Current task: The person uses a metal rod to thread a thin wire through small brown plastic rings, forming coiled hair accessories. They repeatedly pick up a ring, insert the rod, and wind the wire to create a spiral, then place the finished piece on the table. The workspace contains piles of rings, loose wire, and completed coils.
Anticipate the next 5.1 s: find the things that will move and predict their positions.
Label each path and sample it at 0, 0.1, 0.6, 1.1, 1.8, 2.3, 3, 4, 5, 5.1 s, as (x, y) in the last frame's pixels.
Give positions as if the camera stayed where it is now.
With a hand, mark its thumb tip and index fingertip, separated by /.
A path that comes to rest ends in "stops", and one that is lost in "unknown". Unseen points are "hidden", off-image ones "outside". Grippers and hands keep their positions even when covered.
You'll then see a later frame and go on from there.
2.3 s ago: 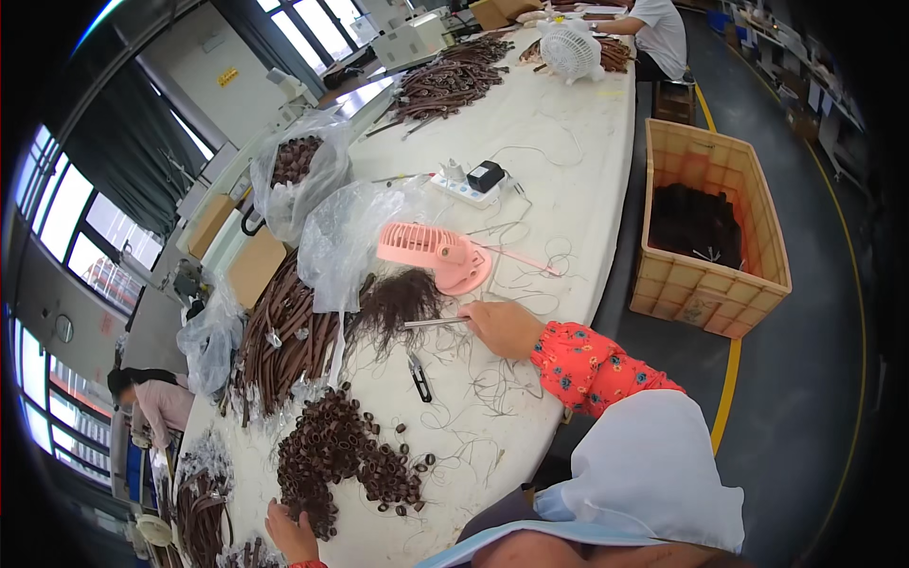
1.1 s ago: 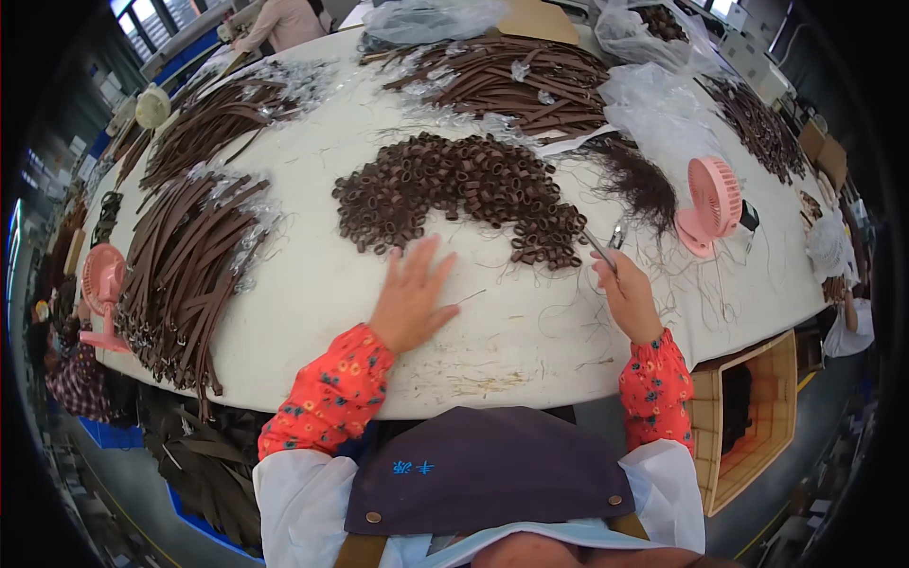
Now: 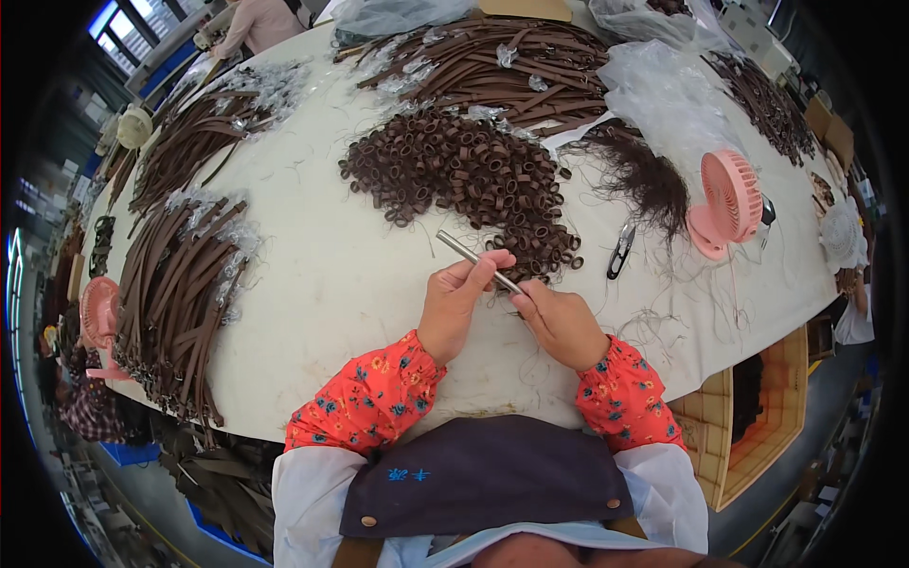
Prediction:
metal rod tool with cord: (480, 263) (478, 266) (490, 272) (534, 298) (613, 278) (562, 306) (562, 306) (593, 283) (581, 287) (581, 287)
left hand: (488, 263)/(506, 259) (478, 259)/(499, 255) (485, 265)/(509, 261) (532, 303)/(550, 288) (474, 319)/(475, 297) (518, 330)/(505, 303) (512, 312)/(523, 296) (505, 304)/(507, 303) (505, 307)/(509, 306) unknown
right hand: (517, 303)/(530, 299) (517, 302)/(531, 299) (525, 298)/(523, 282) (523, 327)/(510, 290) (604, 278)/(590, 270) (526, 322)/(533, 299) (540, 319)/(537, 301) (591, 279)/(564, 275) (573, 281)/(550, 299) (574, 281)/(551, 298)

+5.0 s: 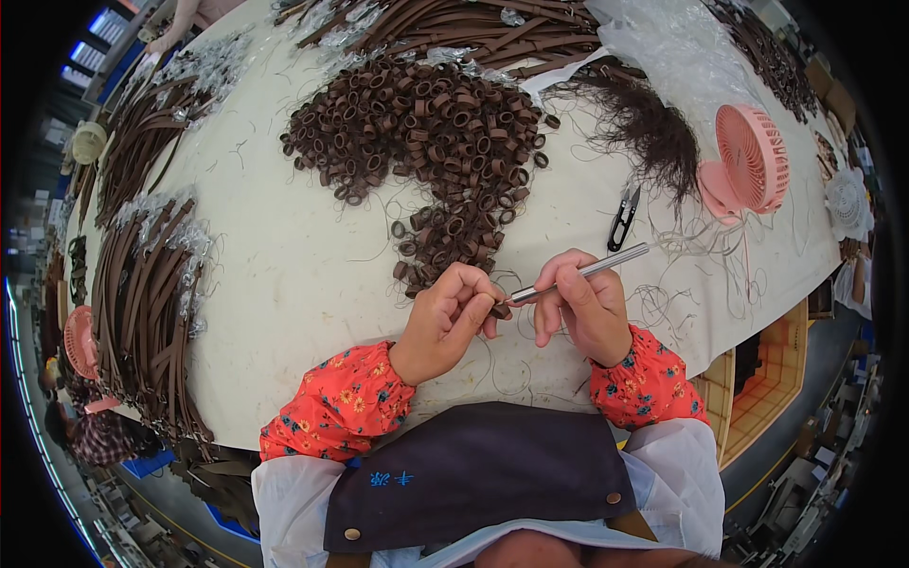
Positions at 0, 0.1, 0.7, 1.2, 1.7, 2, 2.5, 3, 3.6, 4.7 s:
metal rod tool with cord: (579, 273) (579, 273) (551, 304) (541, 314) (581, 282) (578, 283) (578, 283) (542, 299) (553, 289) (572, 285)
small brown ring: (501, 311) (503, 309) (511, 297) (499, 307) (494, 305) (493, 306) (493, 305) (495, 300) (508, 295) (499, 286)
right hand: (569, 267)/(541, 287) (571, 267)/(541, 286) (523, 304)/(525, 284) (516, 310)/(519, 293) (569, 279)/(542, 288) (565, 279)/(538, 289) (562, 282)/(537, 290) (517, 307)/(518, 282) (522, 303)/(523, 268) (542, 292)/(539, 271)

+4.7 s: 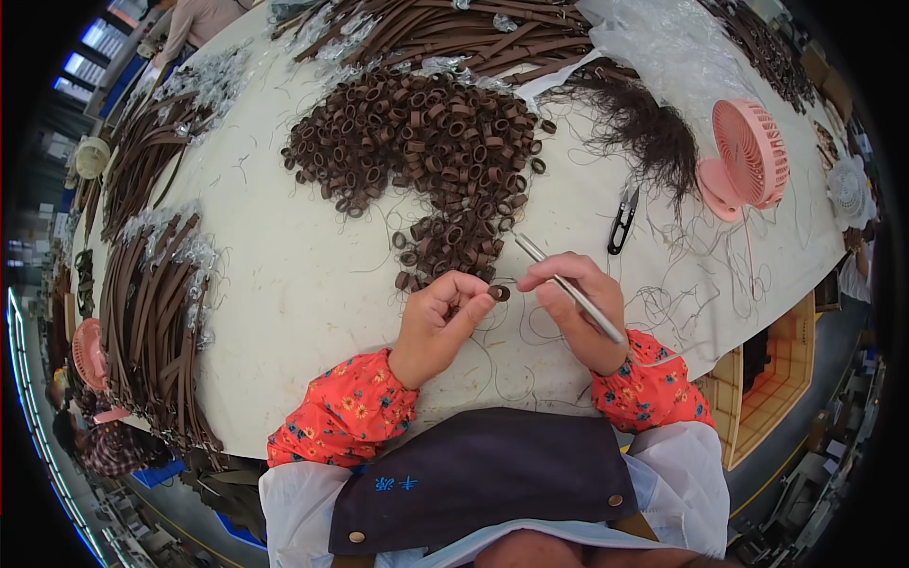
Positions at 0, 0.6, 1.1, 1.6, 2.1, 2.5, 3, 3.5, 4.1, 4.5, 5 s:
metal rod tool with cord: (571, 290) (549, 299) (558, 286) (579, 287) (593, 282) (593, 273) (581, 282) (544, 304) (552, 292) (576, 293) (575, 295)
small brown ring: (498, 293) (510, 302) (495, 298) (491, 291) (491, 294) (398, 294) (222, 270) stops
small brown ring: hidden hidden hidden hidden hidden (467, 317) (483, 314) (509, 315) (495, 310) stops
left hand: (488, 302)/(487, 298) (500, 317)/(498, 289) (486, 299)/(489, 300) (479, 297)/(481, 295) (479, 301)/(477, 298) (401, 299)/(409, 281) (477, 320)/(481, 307) (495, 324)/(500, 310) (480, 302)/(485, 297) stops
right hand: (541, 297)/(537, 277) (518, 317)/(521, 288) (540, 295)/(531, 272) (571, 283)/(546, 292) (584, 275)/(559, 283) (586, 265)/(560, 275) (558, 287)/(546, 276) (522, 318)/(519, 301) (535, 302)/(529, 285) (574, 291)/(546, 294) (570, 295)/(543, 298)

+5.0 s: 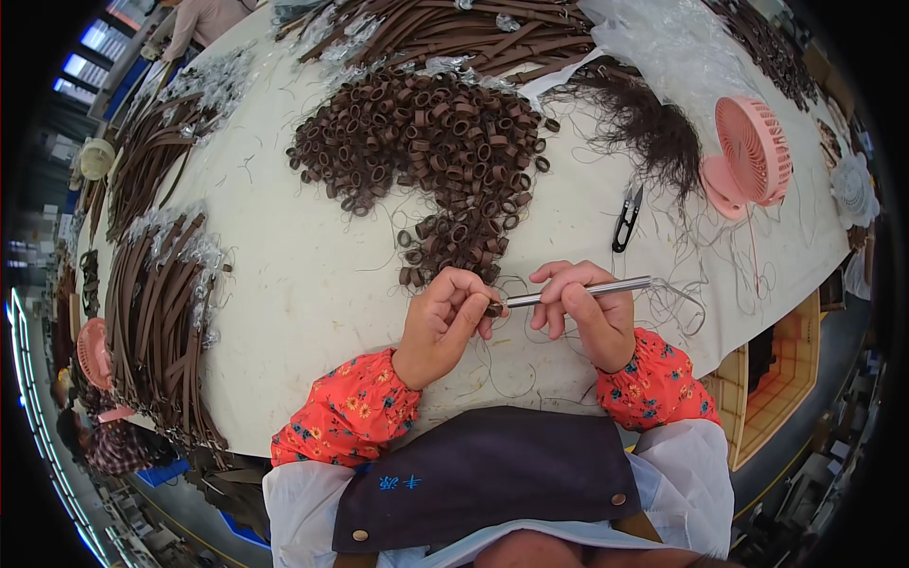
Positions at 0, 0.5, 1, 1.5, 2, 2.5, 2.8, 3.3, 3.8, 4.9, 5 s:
metal rod tool with cord: (579, 293) (539, 298) (543, 296) (581, 281) (576, 281) (533, 305) (561, 279) (556, 288) (569, 276) (567, 284) (551, 283)
small brown ring: (494, 308) (507, 305) (500, 306) (496, 306) (498, 307) (501, 309) (514, 290) (508, 297) (489, 285) (488, 289) (493, 292)
right hand: (575, 293)/(548, 296) (519, 315)/(520, 293) (526, 309)/(526, 285) (573, 276)/(545, 288) (567, 279)/(540, 289) (511, 319)/(517, 291) (527, 302)/(534, 267) (524, 310)/(531, 275) (549, 285)/(541, 256) (541, 298)/(530, 278) (530, 299)/(524, 274)

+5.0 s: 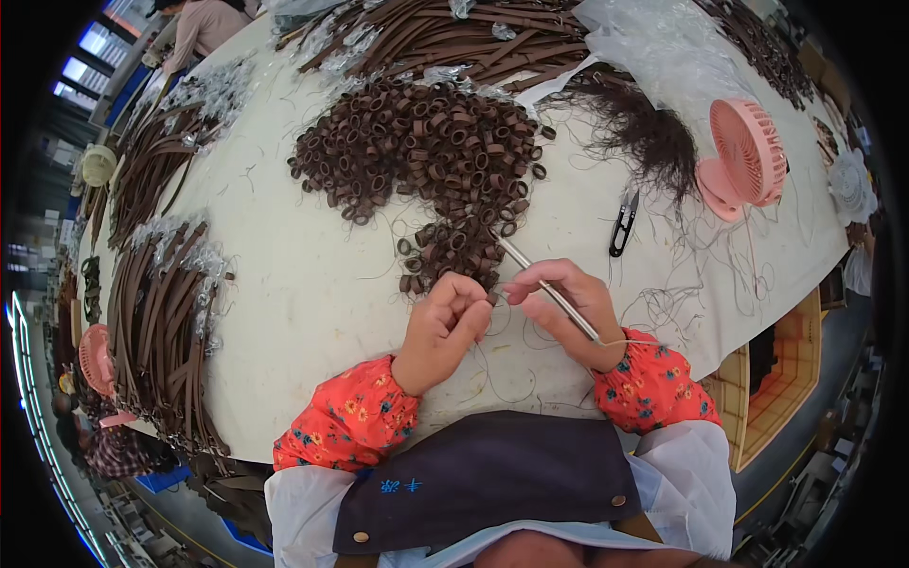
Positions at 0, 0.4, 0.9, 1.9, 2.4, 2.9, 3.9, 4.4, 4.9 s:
metal rod tool with cord: (548, 288) (545, 306) (581, 288) (540, 303) (555, 285) (555, 281) (552, 293) (563, 282) (563, 282)
small brown ring: (230, 275) (230, 275) (230, 275) (230, 275) (230, 275) (230, 275) (230, 275) (230, 275) (256, 295)
small brown ring: (491, 298) (514, 314) (492, 297) (504, 316) (424, 294) (352, 274) stops
small brown ring: hidden hidden hidden hidden hidden (491, 288) (510, 302) (527, 294) (526, 292)
left hand: (488, 310)/(483, 300) (499, 323)/(501, 310) (486, 305)/(480, 305) (503, 329)/(500, 322) (406, 284)/(408, 270) (488, 299)/(480, 287) (505, 314)/(512, 298) (274, 254)/(278, 227) (269, 280)/(267, 272)
right hand: (528, 304)/(522, 280) (513, 333)/(518, 300) (566, 288)/(543, 280) (518, 319)/(514, 306) (537, 288)/(528, 283) (532, 296)/(529, 277) (522, 311)/(525, 293) (538, 301)/(539, 282) (539, 299)/(538, 281)

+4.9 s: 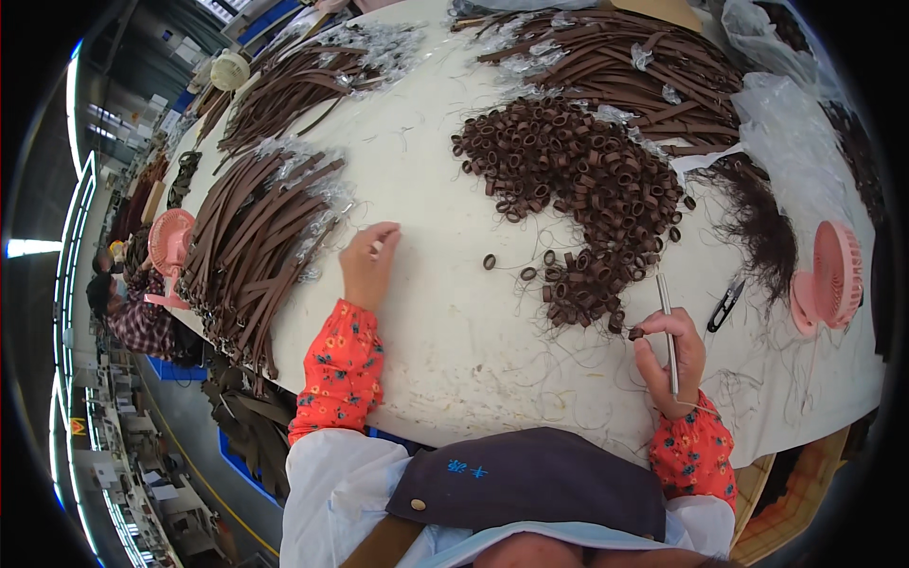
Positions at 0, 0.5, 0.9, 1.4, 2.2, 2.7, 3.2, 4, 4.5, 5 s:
metal rod tool with cord: (669, 335) (663, 337) (660, 350) (656, 349) (696, 342) (689, 343) (645, 358) (647, 354) (685, 343) (686, 343)
small brown ring: (378, 246) (433, 266) (493, 287) stops
small brown ring: (489, 261) (527, 273) (507, 283) stops
small brown ring: (636, 334) (630, 338) (627, 348) (624, 354) (612, 347) (611, 348) (617, 352) (612, 347) (604, 349) (604, 347)
left hand: (395, 237)/(394, 229) (509, 296)/(519, 276) (593, 348)/(611, 316) (606, 351)/(615, 345) (603, 333)/(607, 330) (603, 336)/(606, 332) (607, 341)/(609, 335) (604, 332)/(605, 328) (597, 333)/(598, 328) (596, 332)/(596, 327)
right hand: (643, 343)/(651, 327) (637, 346)/(646, 332) (631, 358)/(642, 345) (629, 363)/(641, 346) (692, 337)/(666, 340) (682, 339)/(657, 342) (618, 358)/(632, 337) (624, 356)/(635, 335) (680, 336)/(654, 340) (675, 337)/(655, 336)

